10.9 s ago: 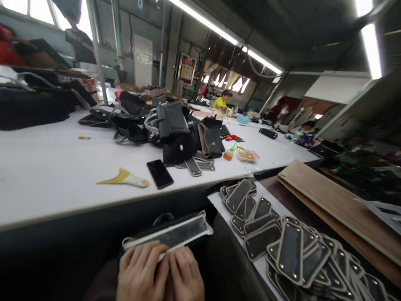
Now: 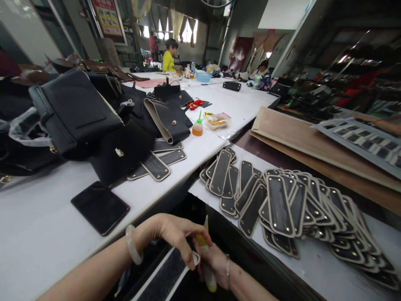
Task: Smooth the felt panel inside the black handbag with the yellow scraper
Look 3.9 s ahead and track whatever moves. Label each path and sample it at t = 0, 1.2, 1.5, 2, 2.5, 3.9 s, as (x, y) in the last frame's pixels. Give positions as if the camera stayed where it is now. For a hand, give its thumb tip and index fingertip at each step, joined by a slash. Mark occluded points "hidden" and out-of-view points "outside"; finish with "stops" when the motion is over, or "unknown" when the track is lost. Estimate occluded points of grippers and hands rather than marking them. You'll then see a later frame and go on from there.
yellow scraper: hidden (210, 272) (209, 272) (204, 273) (205, 272) (202, 269)
left hand: (187, 281)/(213, 252) (193, 264)/(207, 222) (193, 262)/(207, 222) (191, 259)/(207, 219) (190, 257)/(206, 216) (186, 262)/(208, 212)

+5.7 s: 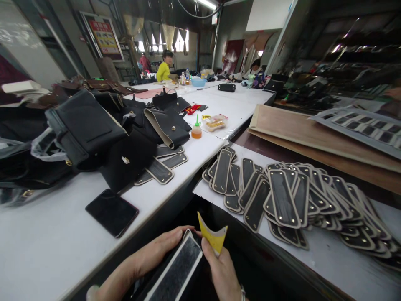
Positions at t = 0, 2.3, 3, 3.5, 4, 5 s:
yellow scraper: hidden (214, 244) (196, 225) (195, 223) (197, 225) (200, 236)
black handbag with felt panel: (174, 273) (190, 257) (175, 280) (178, 274) stops
left hand: (184, 230)/(197, 229) (189, 242)/(195, 245) (183, 239)/(176, 215) (184, 239)/(185, 220) (185, 238)/(188, 222) (186, 241)/(192, 243)

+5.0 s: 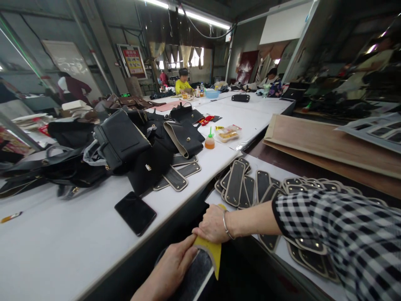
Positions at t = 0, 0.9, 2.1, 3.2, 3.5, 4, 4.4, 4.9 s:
yellow scraper: (212, 245) (223, 240) (203, 232) (183, 247) (156, 271) outside outside outside
black handbag with felt panel: (193, 278) (177, 295) outside outside outside outside outside outside
left hand: (199, 247)/(204, 250) (195, 242)/(202, 253) outside/(130, 297) outside outside outside outside outside
right hand: (193, 232)/(206, 234) (215, 224)/(226, 247) (195, 238)/(192, 238) (171, 285)/(189, 272) (152, 284)/(160, 262) outside outside outside

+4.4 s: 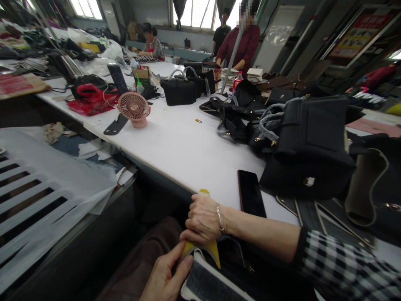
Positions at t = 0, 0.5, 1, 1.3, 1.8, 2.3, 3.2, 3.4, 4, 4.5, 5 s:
yellow scraper: (204, 241) (208, 245) (210, 250) (212, 253) (211, 263) (213, 278) (220, 263) (220, 247) (219, 256) (212, 271) (221, 270)
black handbag with felt panel: (229, 284) (230, 284) (230, 287) (235, 291) (234, 300) outside outside outside outside outside outside
left hand: (192, 256)/(196, 244) (194, 258)/(198, 253) (192, 266)/(196, 245) (191, 266)/(199, 245) (192, 263)/(200, 243) (191, 258)/(203, 249) (195, 259)/(208, 252) (194, 259)/(205, 247) (190, 259)/(201, 246) (192, 259)/(201, 249) (194, 260)/(202, 250)
right hand: (180, 238)/(197, 230) (182, 239)/(199, 233) (185, 239)/(202, 236) (186, 237)/(203, 236) (190, 237)/(205, 244) (199, 246)/(211, 260) (213, 231)/(220, 250) (211, 231)/(224, 242) (226, 269)/(223, 264) (222, 291)/(215, 287) (227, 285)/(224, 282)

